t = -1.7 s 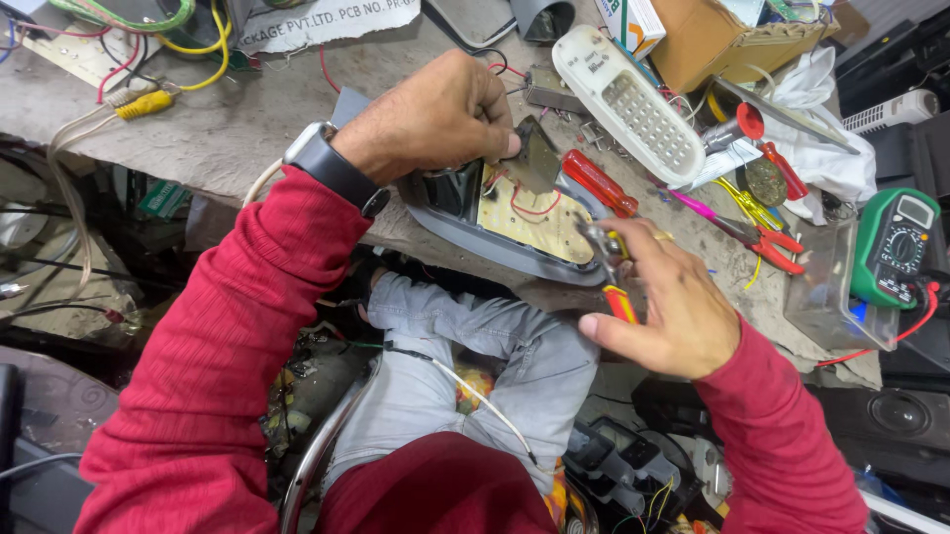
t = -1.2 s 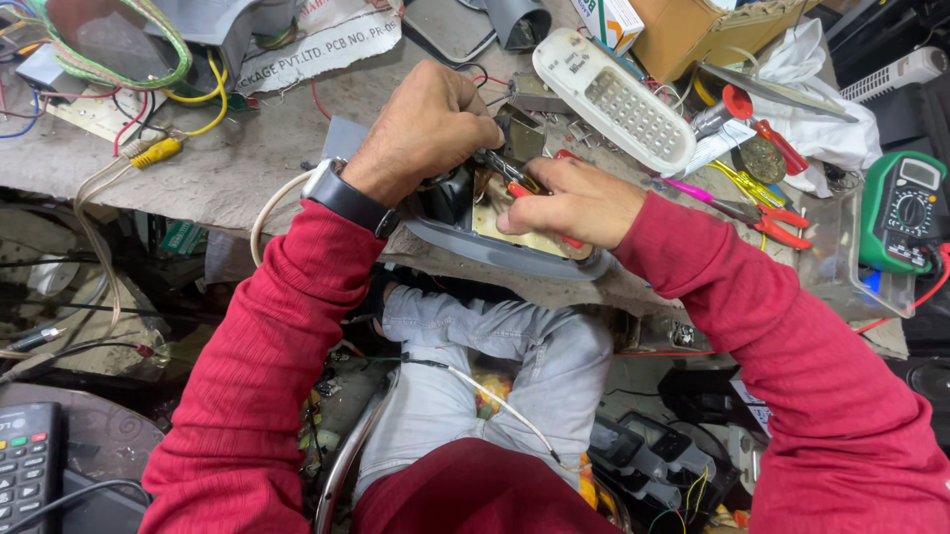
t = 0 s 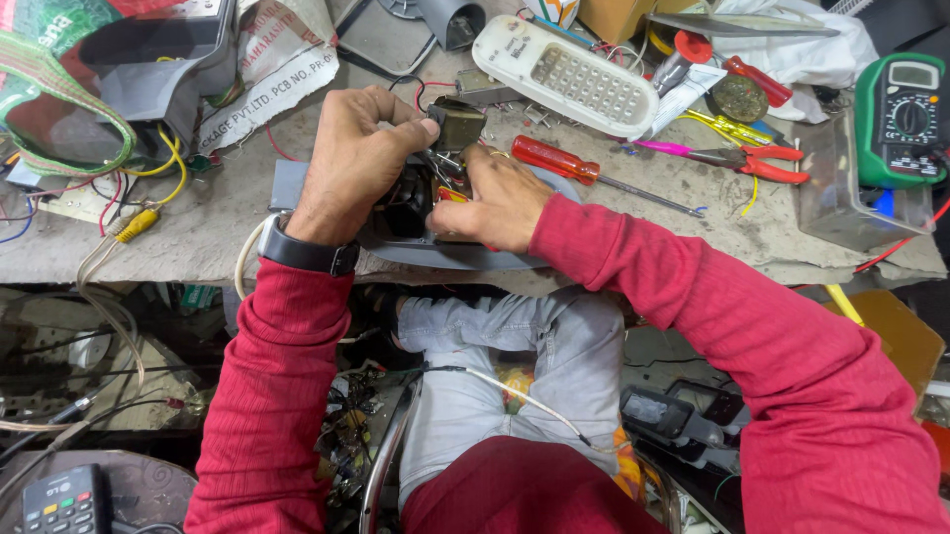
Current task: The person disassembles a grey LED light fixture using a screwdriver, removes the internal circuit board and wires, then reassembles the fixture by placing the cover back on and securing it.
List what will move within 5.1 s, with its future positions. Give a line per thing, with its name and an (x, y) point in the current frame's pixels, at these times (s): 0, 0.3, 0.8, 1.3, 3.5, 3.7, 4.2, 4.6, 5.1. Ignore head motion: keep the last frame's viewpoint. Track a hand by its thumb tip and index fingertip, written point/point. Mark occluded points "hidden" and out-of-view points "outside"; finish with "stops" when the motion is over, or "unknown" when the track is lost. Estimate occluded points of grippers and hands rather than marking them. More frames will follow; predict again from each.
red and yellow wire stripper: (450, 181) (445, 180) (651, 189) (711, 237) (748, 187) stops
long red-handled screwdriver: (597, 175) (597, 175) (597, 175) (597, 175) (673, 100) (659, 111) (640, 99) (635, 114) (645, 118)
small dark LED driver module: (457, 125) (454, 126) (438, 125) (323, 149) hidden (420, 133) stops
left hand: (431, 125)/(422, 137) (433, 120)/(429, 134) (403, 100)/(407, 116) (287, 111)/(321, 112) (474, 108)/(458, 111) (560, 169)/(552, 150) (578, 199)/(569, 191) (598, 190)/(584, 172) (603, 201)/(574, 147)
right hand: (435, 223)/(474, 182) (433, 220)/(470, 187) (637, 238)/(604, 182) (681, 261)/(709, 195) (759, 59)/(775, 42) (768, 62)/(771, 48) (821, 47)/(748, 52) (768, 59)/(681, 75) (599, 145)/(622, 102)

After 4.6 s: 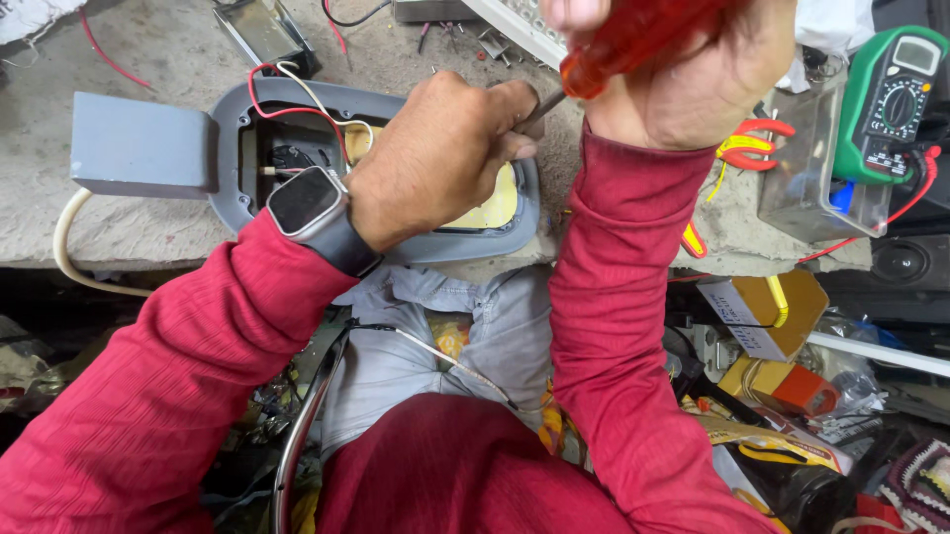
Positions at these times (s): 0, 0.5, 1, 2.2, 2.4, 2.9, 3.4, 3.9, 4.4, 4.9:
long red-handled screwdriver: (576, 80) (593, 87) (620, 71) (636, 121) (621, 126) (603, 153) (636, 184) (629, 154) (631, 190) (614, 186)
left hand: (532, 153)/(516, 125) (537, 170)/(504, 87) (486, 164)/(477, 131) (497, 188)/(497, 174) (496, 192)/(487, 181) (507, 206)/(486, 194) (539, 209)/(556, 185) (545, 192)/(523, 170) (545, 206)/(517, 170) (530, 198)/(529, 170)
right hand: outside (535, 95)/(575, 25) (559, 100)/(573, 50) (577, 137)/(592, 98) (568, 143)/(583, 107) (703, 156)/(792, 84) (848, 66)/outside (843, 160)/(856, 65) (765, 133)/(713, 25) (593, 176)/(598, 79)

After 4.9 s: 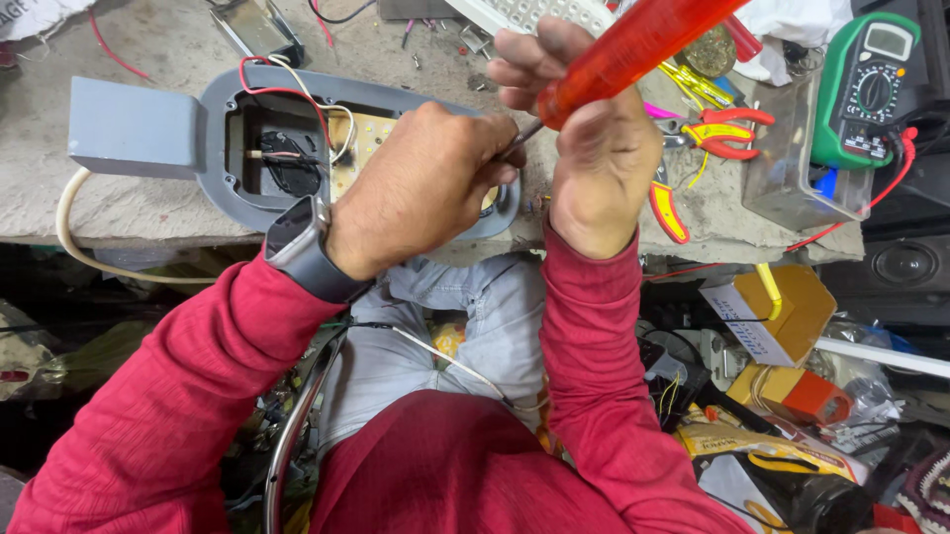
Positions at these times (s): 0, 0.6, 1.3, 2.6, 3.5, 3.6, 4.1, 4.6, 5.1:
long red-handled screwdriver: (549, 111) (588, 92) (657, 84) (534, 76) (520, 44) (532, 24) (718, 23) (534, 33) (504, 39)
left hand: (513, 175)/(511, 148) (472, 195)/(458, 174) (478, 82)/(478, 75) (470, 147)/(481, 131) (459, 166)/(439, 106) (442, 164)/(428, 128) (448, 51)/(440, 41) (403, 121)/(405, 113) (397, 123)/(389, 118)
right hand: (560, 139)/(568, 54) (542, 124)/(559, 92) (590, 105)/(615, 82) outside (486, 91)/(494, 42) (506, 82)/(507, 36) (669, 41)/(687, 8) (474, 66)/(505, 35) (447, 77)/(477, 43)

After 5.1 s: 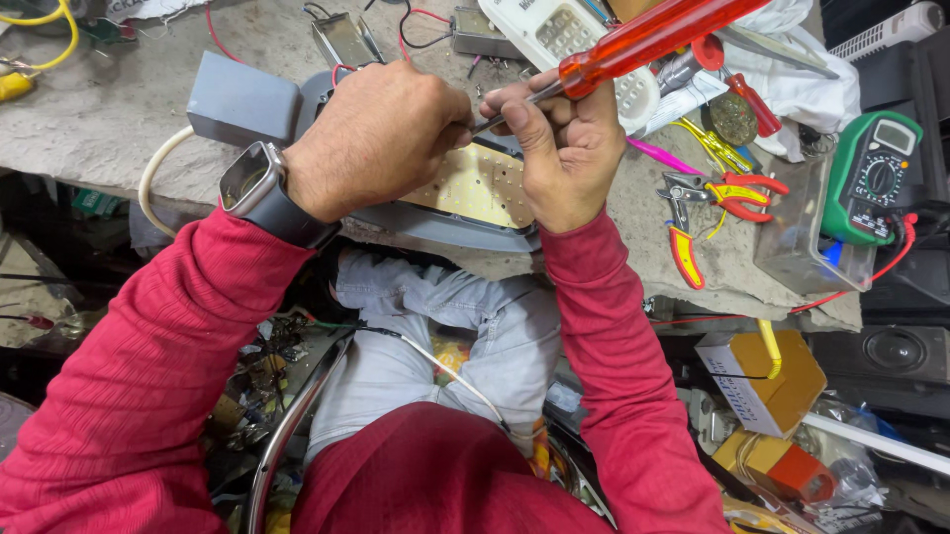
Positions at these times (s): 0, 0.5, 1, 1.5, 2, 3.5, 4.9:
long red-handled screwdriver: (568, 80) (547, 50) (499, 28) (536, 37) (564, 41) (634, 62) (499, 131)
left hand: (460, 137)/(451, 133) (474, 137)/(446, 134) (477, 122)/(463, 101) (478, 127)/(470, 92) (435, 150)/(427, 137) (460, 111)/(457, 105) (475, 183)/(482, 169)
right hand: (514, 104)/(544, 80) (704, 20)/outside (583, 20)/(559, 22) (501, 79)/(526, 22) (539, 66)/outside (582, 86)/(632, 40) (728, 5)/(612, 19)

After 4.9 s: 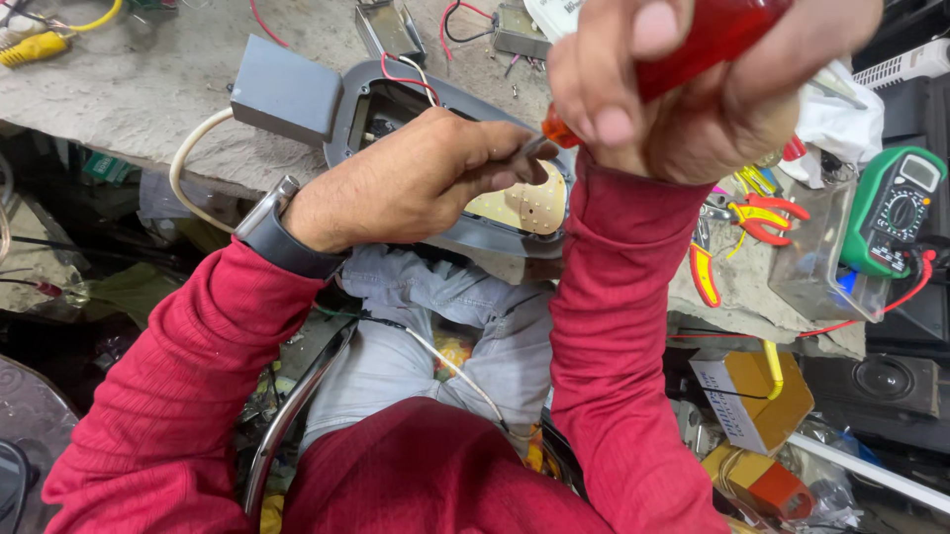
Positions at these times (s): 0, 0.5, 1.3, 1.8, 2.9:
long red-handled screwdriver: (555, 129) (573, 123) (592, 118) (802, 108) (637, 152)
left hand: (515, 180)/(524, 167) (540, 188)/(491, 142) (486, 175)/(499, 118) (496, 129)/(500, 92) (459, 166)/(422, 120)
right hand: (816, 21)/(690, 25) (528, 130)/(578, 49) (520, 138)/(543, 99) (736, 126)/(740, 99) (498, 262)/(549, 114)

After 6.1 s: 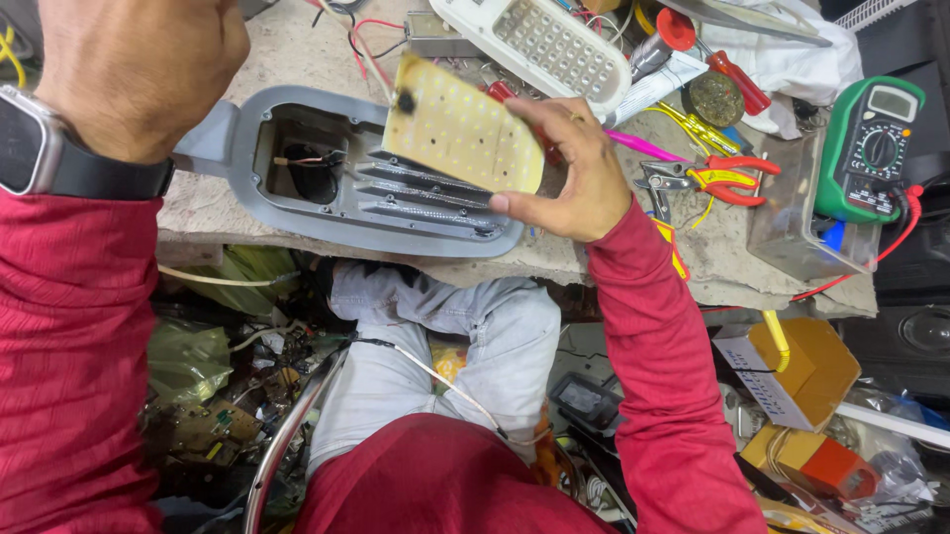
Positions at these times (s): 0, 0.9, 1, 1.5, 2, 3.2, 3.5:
small dark LED driver module: hidden (275, 151) (280, 225) (296, 441) (268, 450) (232, 461) (236, 419)
pale yellow LED circuit board: (460, 131) (472, 146) (461, 160) (375, 324) (374, 325) (319, 355) (271, 369)
left hand: (185, 5)/(200, 13) (244, 67)/(258, 60) (273, 179)/(264, 134) (302, 360)/(263, 297) (279, 369)/(262, 321) (171, 374)/(205, 395) (134, 391)/(177, 392)
right hand: (500, 208)/(516, 103) (507, 232)/(522, 113) (510, 237)/(514, 120) (431, 354)/(422, 259) (422, 363)/(410, 285) (366, 377)/(353, 312) (325, 393)/(305, 331)

